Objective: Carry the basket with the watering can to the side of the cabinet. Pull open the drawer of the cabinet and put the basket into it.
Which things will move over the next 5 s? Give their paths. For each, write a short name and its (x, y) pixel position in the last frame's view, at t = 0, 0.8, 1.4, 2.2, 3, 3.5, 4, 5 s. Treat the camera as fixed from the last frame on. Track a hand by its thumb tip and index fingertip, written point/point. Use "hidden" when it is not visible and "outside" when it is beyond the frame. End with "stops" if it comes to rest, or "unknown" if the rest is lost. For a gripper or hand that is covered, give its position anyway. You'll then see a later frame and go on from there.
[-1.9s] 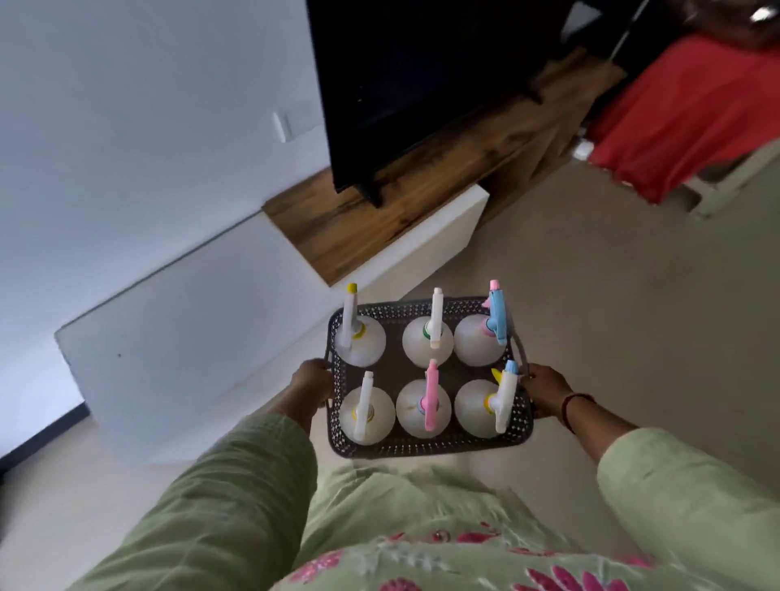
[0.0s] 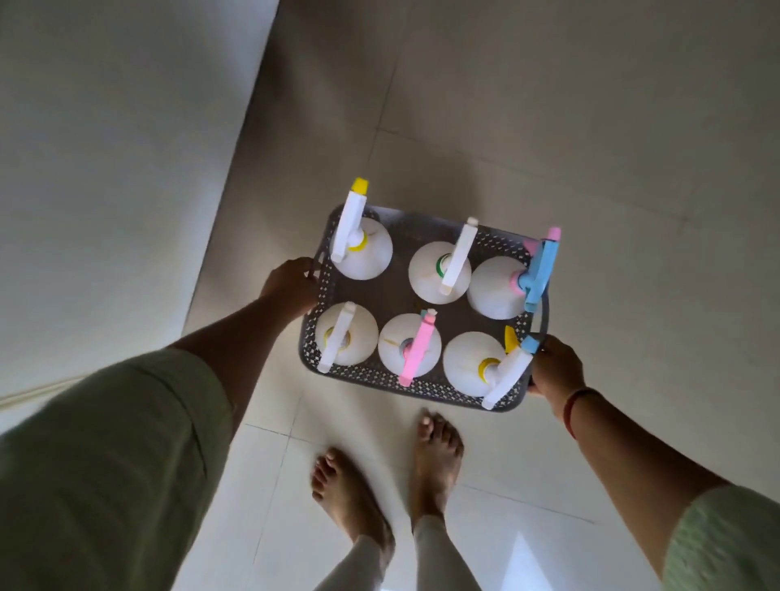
gray perforated basket of spray bottles: (423, 310) (424, 298) (412, 294) stops
white cabinet drawer: (30, 412) (30, 412) (30, 412) (30, 412) (30, 412) (30, 412) outside (303, 550)
left hand: (311, 280)/(322, 268) (318, 291)/(318, 271) (227, 405)/(188, 342) outside outside outside outside outside
right hand: (519, 344)/(518, 340) (512, 336)/(512, 327) (467, 356)/(456, 334) outside outside outside (157, 561)/(186, 530) (297, 555)/(286, 514)

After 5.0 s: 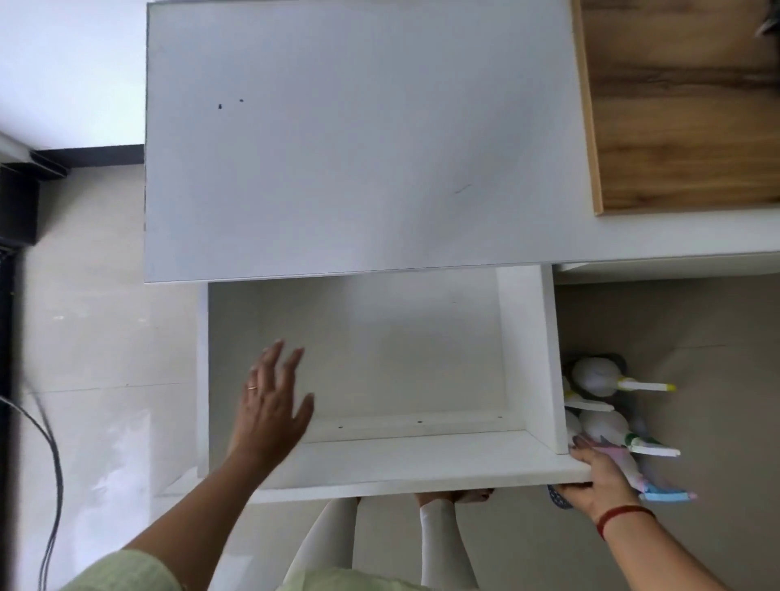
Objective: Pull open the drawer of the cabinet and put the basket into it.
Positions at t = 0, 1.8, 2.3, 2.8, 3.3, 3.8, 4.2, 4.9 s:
gray perforated basket of spray bottles: (597, 424) (586, 426) (618, 435) (779, 459) outside (515, 404) (385, 380) (374, 364)
left hand: (310, 398)/(296, 350) (569, 360)/(561, 355) (594, 363)/(588, 355) (704, 357)/(693, 358) (633, 343)/(619, 339) (365, 396)/(369, 386) (251, 387)/(263, 380) (282, 377)/(290, 377)
right hand: (564, 452)/(564, 434) (597, 502)/(596, 499) (639, 518)/(643, 515) outside outside (672, 404)/(662, 406) (521, 377)/(507, 364) (466, 354)/(462, 351)

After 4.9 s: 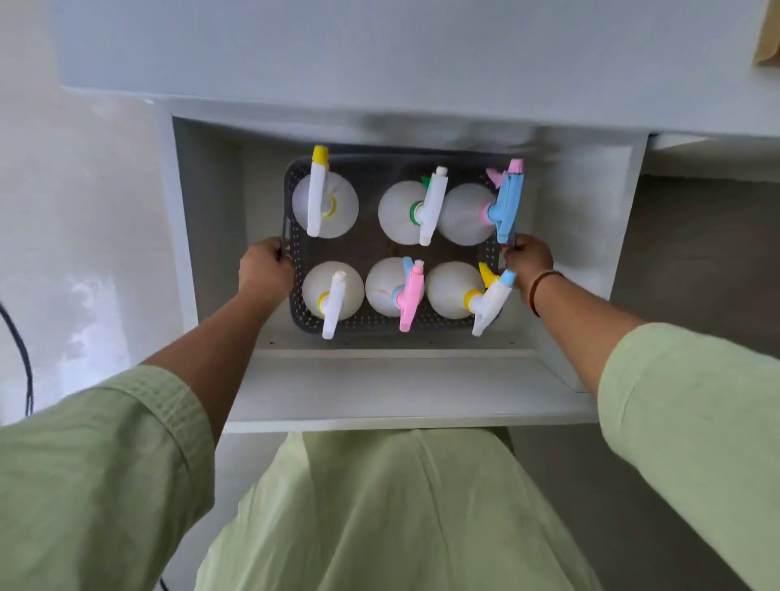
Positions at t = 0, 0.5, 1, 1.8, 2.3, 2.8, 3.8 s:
white cabinet drawer: (402, 311) (402, 311) (402, 311) (396, 310) (391, 300) (400, 247) (421, 133)
left hand: (283, 252)/(292, 253) (290, 245)/(299, 238) (257, 283)/(256, 258) (317, 437)/(275, 342) (315, 416)/(266, 309) (307, 325)/(276, 196) (298, 136)/(314, 20)
right hand: (502, 244)/(496, 240) (503, 246)/(495, 245) (545, 248)/(545, 228) (465, 430)/(463, 361) (470, 409)/(465, 352) (482, 325)/(519, 234) (518, 156)/(558, 58)

